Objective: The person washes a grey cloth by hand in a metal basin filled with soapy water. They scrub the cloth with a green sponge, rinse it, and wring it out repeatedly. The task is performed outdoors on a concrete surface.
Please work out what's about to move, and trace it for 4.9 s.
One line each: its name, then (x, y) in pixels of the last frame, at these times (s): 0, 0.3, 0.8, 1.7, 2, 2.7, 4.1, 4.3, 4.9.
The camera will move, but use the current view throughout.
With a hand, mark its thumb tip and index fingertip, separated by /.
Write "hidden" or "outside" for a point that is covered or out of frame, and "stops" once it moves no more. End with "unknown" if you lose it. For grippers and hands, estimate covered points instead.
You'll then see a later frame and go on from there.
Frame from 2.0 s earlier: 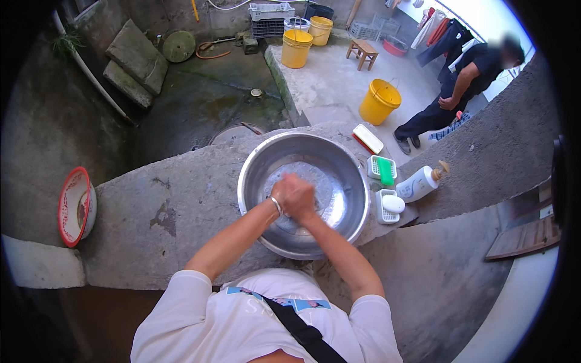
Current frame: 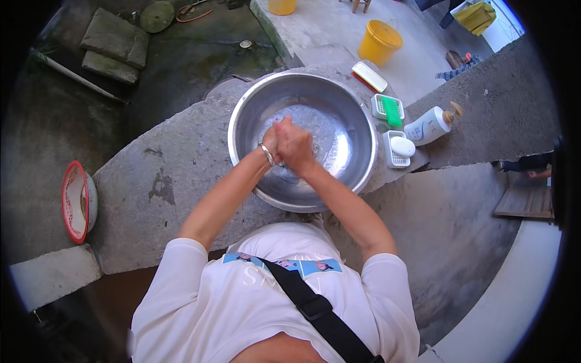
grey cloth: (283, 156) (295, 151) (303, 151) (304, 133) (291, 162) (296, 154) (298, 154) (287, 143) (292, 158)
left hand: (290, 117)/(301, 127) (299, 126)/(297, 132) (289, 113)/(299, 120) (298, 123)/(296, 125) (295, 112)/(306, 126) (294, 117)/(301, 127) (299, 120)/(307, 126) (290, 111)/(294, 122) (297, 111)/(306, 125)
right hand: (281, 126)/(287, 126) (296, 127)/(300, 136) (281, 126)/(284, 129) (318, 123)/(316, 112) (291, 118)/(294, 123) (297, 116)/(300, 117) (293, 110)/(298, 123) (290, 145)/(300, 137) (288, 117)/(290, 121)

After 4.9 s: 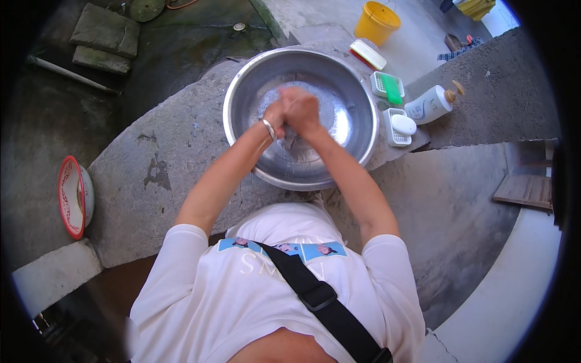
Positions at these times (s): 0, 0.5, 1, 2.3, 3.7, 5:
grey cloth: (289, 136) (291, 141) (294, 112) (306, 79) (293, 135) (298, 131)
left hand: (291, 88)/(301, 101) (291, 94)/(300, 100) (287, 101)/(280, 107) (290, 56)/(288, 48) (292, 116)/(296, 98) (273, 85)/(283, 97)
right hand: (283, 93)/(285, 98) (272, 96)/(280, 105) (303, 87)/(304, 88) (320, 44)/(331, 39) (302, 97)/(298, 90) (258, 108)/(261, 108)

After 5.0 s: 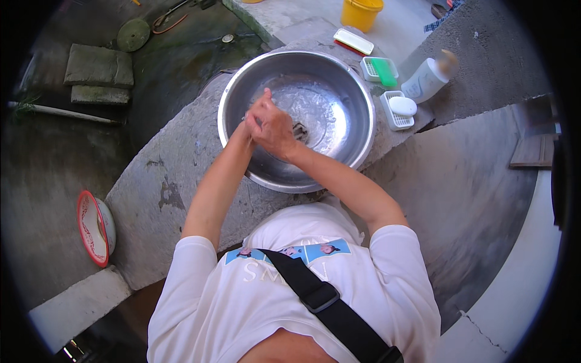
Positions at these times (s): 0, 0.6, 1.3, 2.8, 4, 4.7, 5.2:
grey cloth: (296, 132) (284, 126) (280, 151) (281, 113) (279, 112) (249, 121) (280, 100)
left hand: (264, 92)/(276, 102) (254, 92)/(262, 103) (267, 94)/(275, 99) (260, 89)/(272, 92) (263, 90)/(276, 96) (248, 100)/(263, 105) (267, 82)/(273, 89)
right hand: (249, 119)/(253, 118) (280, 106)/(286, 98) (252, 112)/(257, 109) (285, 78)/(294, 80) (287, 81)/(292, 82) (240, 113)/(247, 114) (288, 71)/(291, 78)

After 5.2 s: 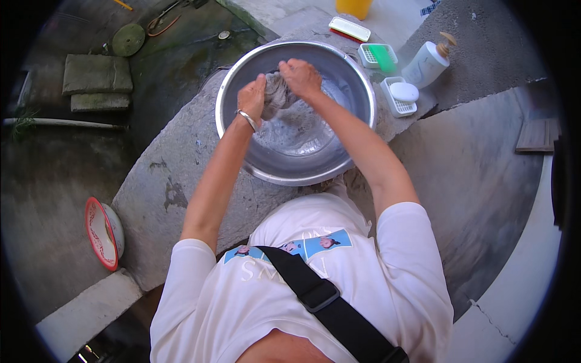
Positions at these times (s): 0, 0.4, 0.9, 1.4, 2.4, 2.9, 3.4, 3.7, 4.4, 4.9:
grey cloth: (277, 93) (280, 90) (292, 132) (292, 126) (286, 111) (291, 129) (289, 125) (282, 114) (284, 130) (278, 112)
left hand: (262, 76)/(269, 82) (270, 92)/(261, 91) (270, 115)/(260, 107) (268, 106)/(261, 96) (252, 89)/(261, 89) (265, 87)/(279, 95) (275, 85)/(286, 92) (247, 88)/(262, 94) (254, 93)/(269, 101) (245, 93)/(258, 99)
right hand: (283, 63)/(287, 70) (296, 80)/(305, 82) (288, 101)/(287, 84) (301, 91)/(298, 82) (290, 76)/(298, 74) (274, 98)/(277, 91) (262, 80)/(269, 87) (290, 85)/(300, 78) (244, 117)/(247, 110) (284, 81)/(297, 74)

